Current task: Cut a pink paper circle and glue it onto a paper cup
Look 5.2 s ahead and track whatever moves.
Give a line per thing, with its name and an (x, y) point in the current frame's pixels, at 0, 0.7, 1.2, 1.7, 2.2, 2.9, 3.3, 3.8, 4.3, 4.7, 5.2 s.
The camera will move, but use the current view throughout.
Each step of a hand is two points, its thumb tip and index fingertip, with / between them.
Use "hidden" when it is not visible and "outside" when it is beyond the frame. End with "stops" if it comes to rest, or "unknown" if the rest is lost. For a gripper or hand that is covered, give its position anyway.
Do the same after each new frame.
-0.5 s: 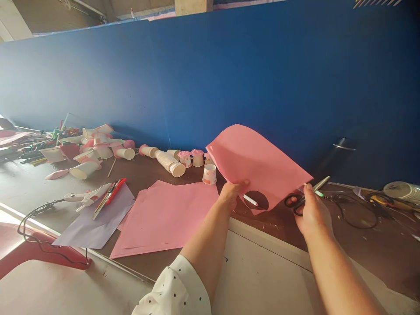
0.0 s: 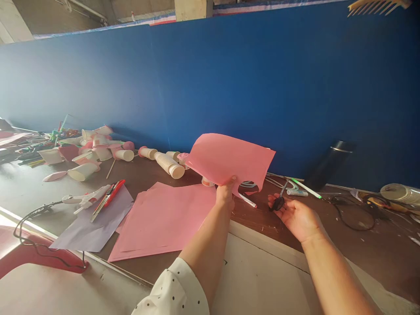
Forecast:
pink paper sheet with round cutout: (229, 161) (225, 161) (228, 163) (228, 162) (232, 162) (245, 166) (249, 165) (251, 165) (252, 165) (246, 164) (246, 163)
black-handled scissors: (281, 196) (274, 192) (264, 194) (258, 198) (258, 197) (268, 195) (271, 195) (272, 195) (271, 195) (273, 194) (274, 192)
left hand: (237, 176)/(231, 173) (234, 176)/(229, 173) (232, 174)/(228, 174) (233, 174)/(229, 173) (234, 175)/(230, 174) (245, 178)/(239, 176) (249, 179)/(244, 177) unknown
right hand: (284, 202)/(281, 195) (270, 192)/(269, 189) (259, 194)/(258, 190) (252, 198)/(250, 201) (253, 196)/(250, 199) (262, 191)/(260, 194) (267, 190)/(262, 196) (270, 191)/(262, 196) (267, 190)/(263, 198) (268, 189)/(264, 193) (268, 191)/(264, 191)

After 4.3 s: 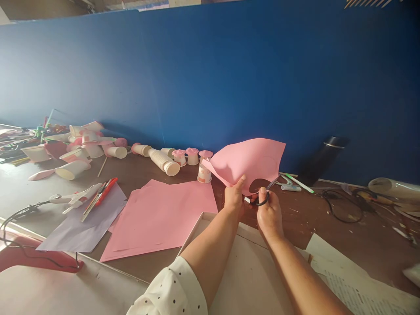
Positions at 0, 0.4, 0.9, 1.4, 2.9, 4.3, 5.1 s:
pink paper sheet with round cutout: (247, 161) (242, 160) (242, 159) (242, 160) (241, 159) stops
left hand: (246, 175)/(243, 176) (239, 173)/(234, 170) stops

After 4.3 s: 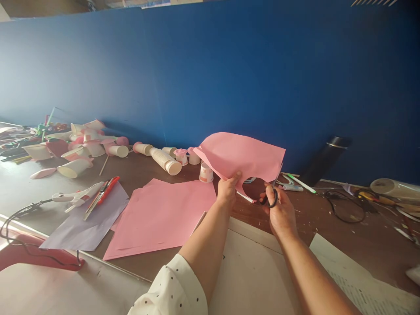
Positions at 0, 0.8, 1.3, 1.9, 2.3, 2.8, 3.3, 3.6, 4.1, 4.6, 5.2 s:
left hand: (242, 171)/(236, 167) (240, 170)/(235, 167) (238, 170)/(234, 165) (241, 171)/(237, 166) (239, 170)/(234, 164) (237, 169)/(232, 163) (235, 168)/(230, 162) (235, 168)/(230, 162) (234, 168)/(227, 160) stops

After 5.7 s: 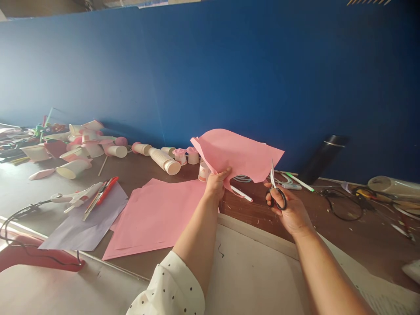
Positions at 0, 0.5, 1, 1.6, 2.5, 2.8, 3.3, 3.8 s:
pink paper sheet with round cutout: (237, 154) (239, 155) (240, 156) (240, 156) (241, 157) (240, 156) (234, 161) (227, 165)
black-handled scissors: (274, 186) (275, 185) (275, 185) (275, 186) (276, 187) (276, 188) (266, 189) (259, 190)
left hand: (232, 167)/(227, 161) (233, 168)/(229, 162) (232, 167)/(228, 162) (232, 167)/(227, 162) (232, 167)/(227, 162) (231, 167)/(223, 161) (224, 167)/(230, 171) (243, 174)/(238, 179)
right hand: (270, 188)/(264, 185) (271, 189)/(266, 187) (271, 189)/(266, 186) (271, 189)/(265, 185) (273, 192)/(268, 188) (273, 192)/(267, 191) (262, 191)/(259, 189) (255, 194)/(253, 190)

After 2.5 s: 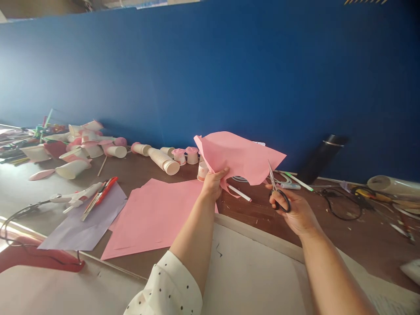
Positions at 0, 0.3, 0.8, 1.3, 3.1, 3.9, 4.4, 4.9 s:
pink paper sheet with round cutout: (240, 157) (238, 156) (233, 161) (225, 165) (223, 169) (223, 168) (224, 168) hidden
black-handled scissors: (274, 187) (274, 188) (264, 189) (258, 190) (255, 192) (255, 194) stops
left hand: (230, 167)/(225, 162) (230, 167)/(222, 161) (222, 167)/(228, 171) (241, 174)/(236, 179) (242, 175)/(238, 179) (242, 176)/(238, 184) (241, 176)/(236, 184) unknown
right hand: (271, 192)/(266, 188) (271, 192)/(265, 191) (260, 191)/(257, 189) (254, 194)/(252, 190) (253, 194)/(248, 192) (253, 195)/(246, 193) stops

